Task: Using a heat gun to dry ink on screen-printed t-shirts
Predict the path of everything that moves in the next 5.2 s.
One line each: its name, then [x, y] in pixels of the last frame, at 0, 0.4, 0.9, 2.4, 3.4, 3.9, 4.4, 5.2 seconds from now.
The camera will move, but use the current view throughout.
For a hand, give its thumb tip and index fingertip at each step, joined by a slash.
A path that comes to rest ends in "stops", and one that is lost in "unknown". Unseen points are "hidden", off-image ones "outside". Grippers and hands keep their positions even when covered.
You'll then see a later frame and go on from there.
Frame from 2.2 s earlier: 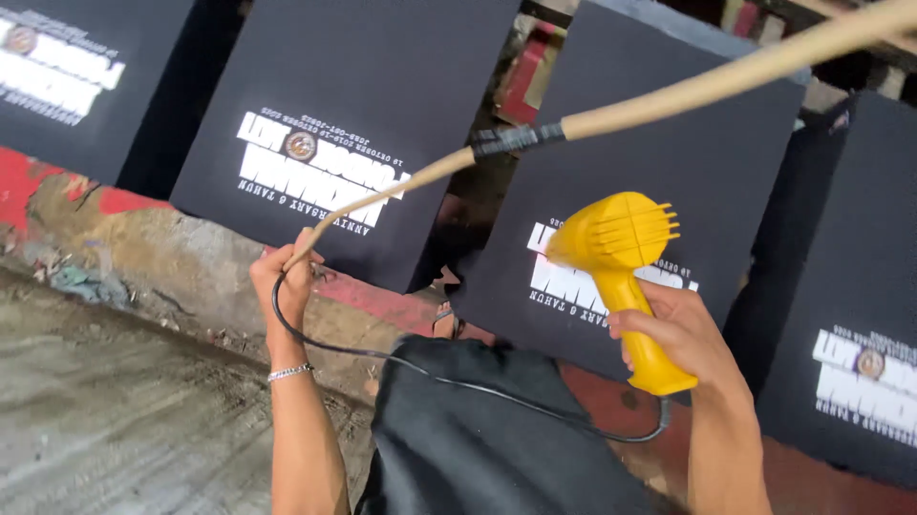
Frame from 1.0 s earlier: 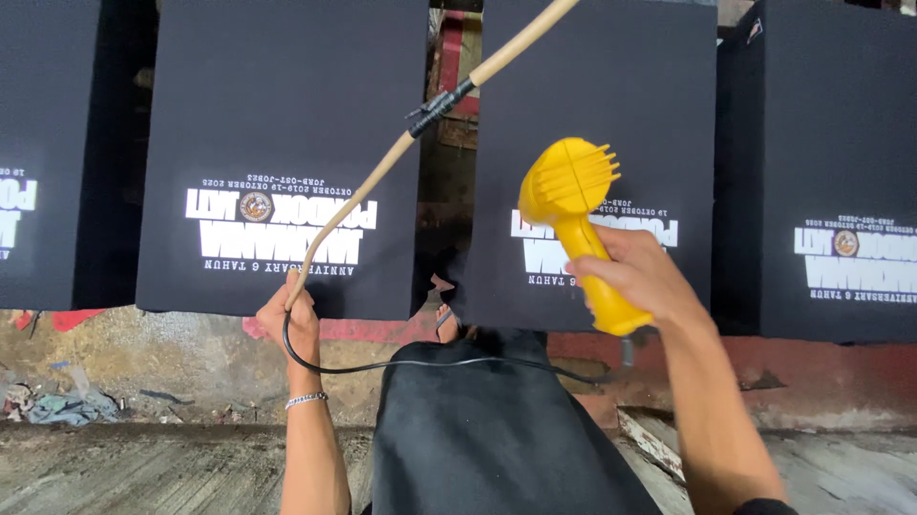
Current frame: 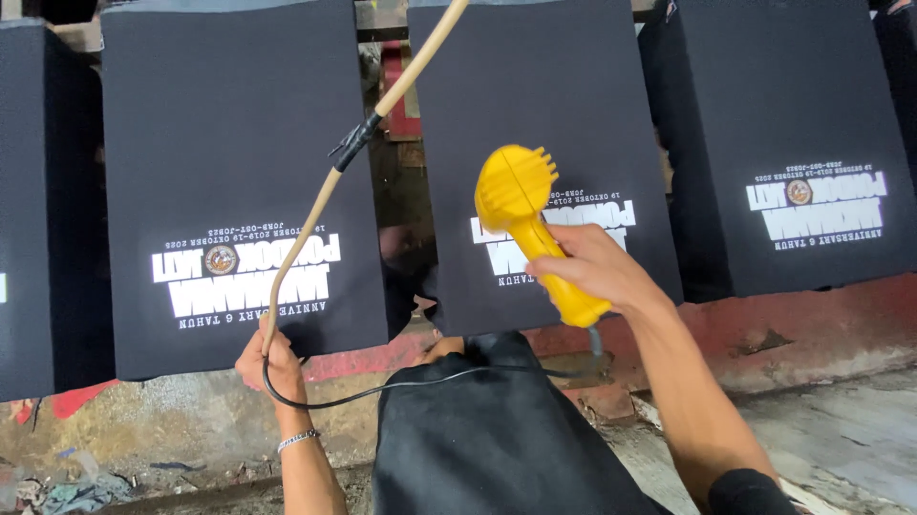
yellow heat gun: [526, 222] [544, 228] [553, 207] [533, 244] [538, 266] [561, 244] [571, 263] [576, 254]
right hand: [528, 270]/[528, 262] [545, 276]/[544, 268] [550, 258]/[549, 248] [536, 303]/[536, 287] [545, 312]/[535, 290] [564, 295]/[556, 278] [577, 310]/[566, 291] [580, 298]/[573, 285]

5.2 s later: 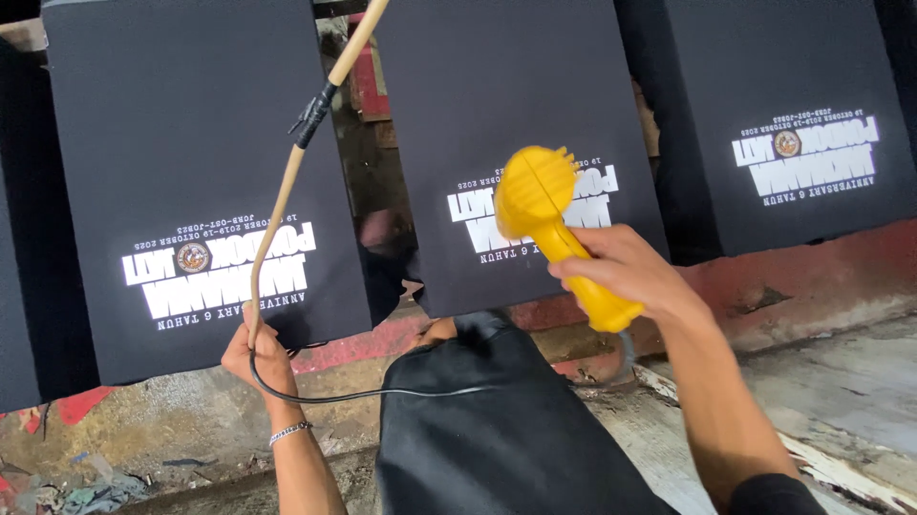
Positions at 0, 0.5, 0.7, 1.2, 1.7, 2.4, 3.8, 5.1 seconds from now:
yellow heat gun: [547, 226] [562, 210] [559, 214] [575, 212] [592, 224] [600, 229] hidden [629, 217]
beige and black taped power cable: [277, 217] [271, 217] [267, 214] [265, 213] [268, 213] [276, 213] [343, 189] [318, 202]
left hand: [251, 310]/[277, 338] [249, 312]/[275, 338] [245, 310]/[275, 338] [245, 306]/[277, 338] [247, 305]/[277, 341] [250, 312]/[275, 337] [279, 319]/[298, 332] [293, 301]/[313, 335]
right hand: [552, 272]/[548, 258] [560, 257]/[558, 247] [563, 255]/[563, 256] [574, 257]/[576, 262] [587, 259]/[588, 265] [596, 266]/[592, 254] unknown

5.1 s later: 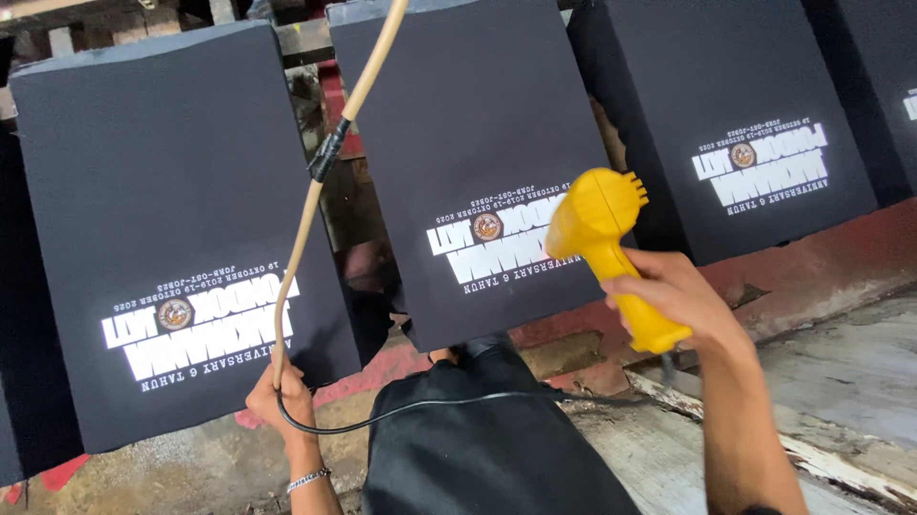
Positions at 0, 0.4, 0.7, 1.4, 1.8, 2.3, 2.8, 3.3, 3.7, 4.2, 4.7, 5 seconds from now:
yellow heat gun: [602, 246] [598, 229] [609, 234] [633, 220] [641, 220] [650, 208] [653, 216] [632, 258] [630, 264] [506, 297] [646, 263] [660, 231]
beige and black taped power cable: [298, 249] [294, 248] [291, 251] [288, 247] [280, 251] [279, 245] [278, 246] [282, 255] [292, 269] [289, 280] [291, 268] [294, 257]
left hand: [278, 351]/[302, 384] [280, 353]/[304, 382] [288, 352]/[314, 383] [293, 346]/[323, 374] stops
right hand: [604, 284]/[599, 284] [597, 273]/[593, 269] [613, 275]/[610, 276] [636, 261]/[633, 263] [643, 261]/[645, 265] [647, 249]/[644, 250] [651, 259]/[639, 246] [640, 304]/[623, 279] [639, 309]/[622, 281] [526, 340]/[500, 303] [651, 303]/[636, 281] [659, 270]/[654, 267]

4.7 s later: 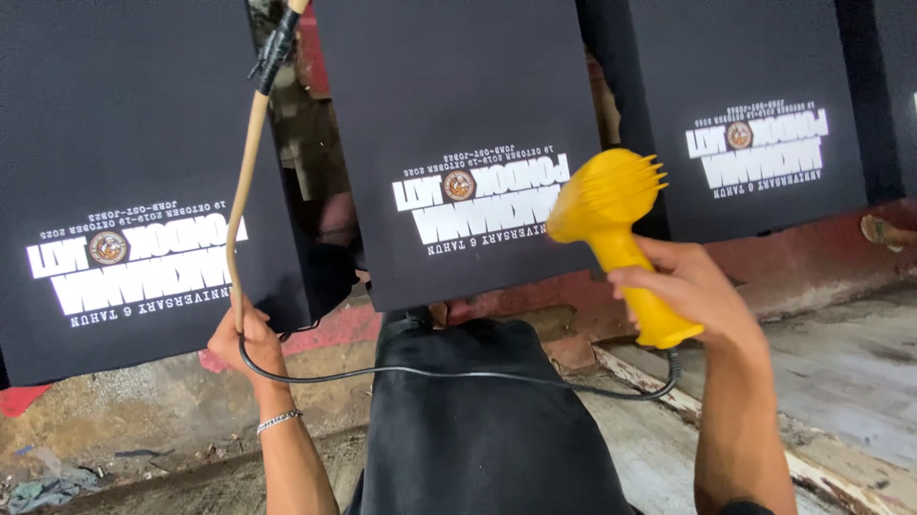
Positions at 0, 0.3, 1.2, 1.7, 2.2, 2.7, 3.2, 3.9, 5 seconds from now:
yellow heat gun: [613, 235] [632, 202] [466, 146] [623, 126] [505, 136] [513, 192] [436, 186] outside outside
beige and black taped power cable: [238, 207] [240, 195] [254, 178] [251, 178] [261, 190] [273, 193] [212, 247] outside outside
left hand: [239, 292]/[267, 322] [236, 292]/[267, 324] [242, 293]/[270, 318] [242, 292]/[269, 319] [247, 295]/[271, 319] [248, 295]/[273, 323] [147, 353]/[173, 396] outside outside
right hand: [611, 278]/[601, 253] [625, 244]/[622, 240] [471, 188]/[467, 165] [612, 163]/[612, 147] [506, 183]/[504, 158] [518, 233]/[511, 208] [470, 238]/[443, 228] outside outside

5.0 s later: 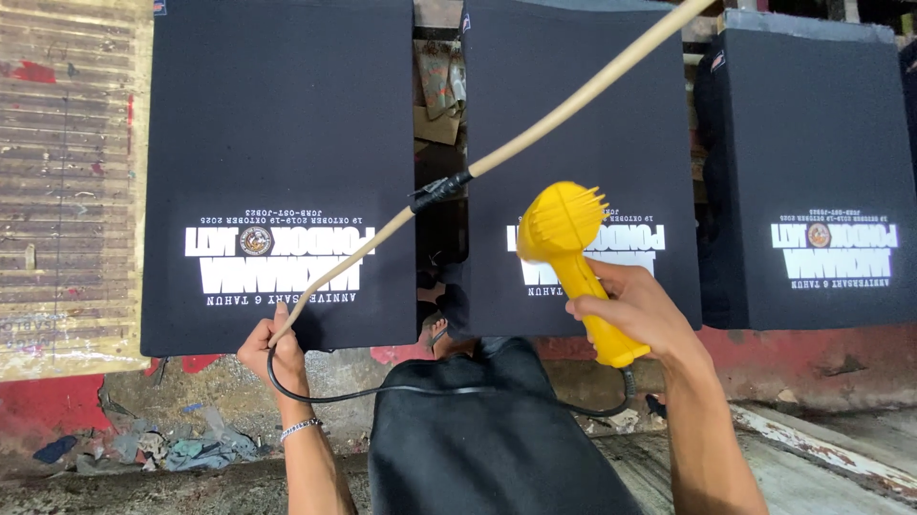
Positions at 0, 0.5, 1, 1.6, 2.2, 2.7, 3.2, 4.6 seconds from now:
yellow heat gun: [569, 257] [561, 234] [569, 248] [577, 245] [579, 235] [592, 240] [613, 236] [606, 214]
beige and black taped power cable: [375, 240] [375, 246] [369, 239] [359, 243] [357, 245] [358, 239] [352, 240] [361, 234]
right hand: [565, 310]/[571, 266] [556, 290]/[564, 249] [569, 300]/[569, 262] [573, 293]/[571, 259] [573, 288]/[574, 247] [590, 294]/[589, 254] [602, 288]/[605, 254] [602, 257]/[592, 240]

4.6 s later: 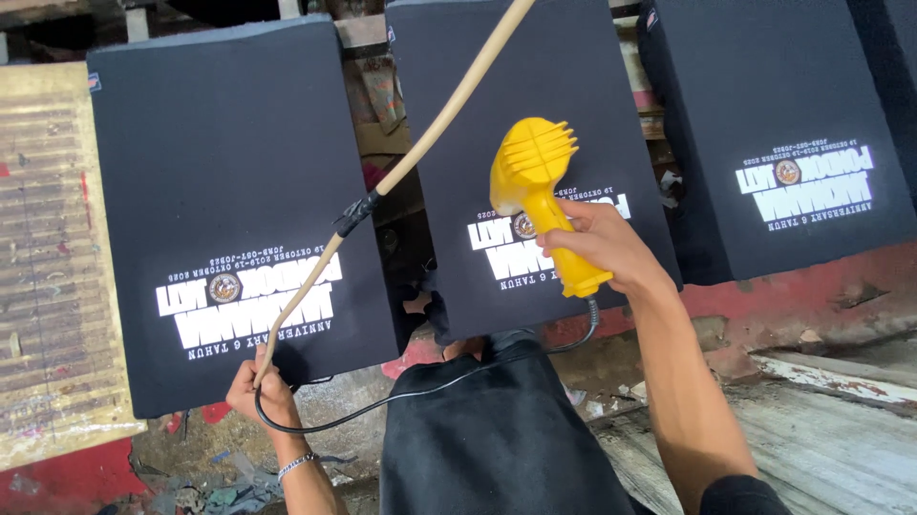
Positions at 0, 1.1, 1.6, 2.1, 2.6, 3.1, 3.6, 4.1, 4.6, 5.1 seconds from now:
yellow heat gun: [540, 197] [657, 184] [611, 192] [633, 183] [652, 210] [597, 222] [607, 206] [611, 218] [608, 199] [628, 215]
beige and black taped power cable: [322, 262] [376, 247] [356, 246] [351, 246] [347, 248] [361, 246] [360, 245] [362, 247] [358, 242] [352, 247]
left hand: [260, 348]/[271, 386] [340, 341]/[350, 368] [336, 335]/[356, 364] stops
right hand: [542, 241]/[535, 226] [650, 225]/[642, 216] [616, 237]/[598, 216] [636, 228]/[616, 202] [657, 261]/[640, 225] [615, 269]/[590, 233] [616, 260]/[600, 220] [623, 267]/[606, 231] [616, 253]/[601, 215] [639, 256]/[626, 251]

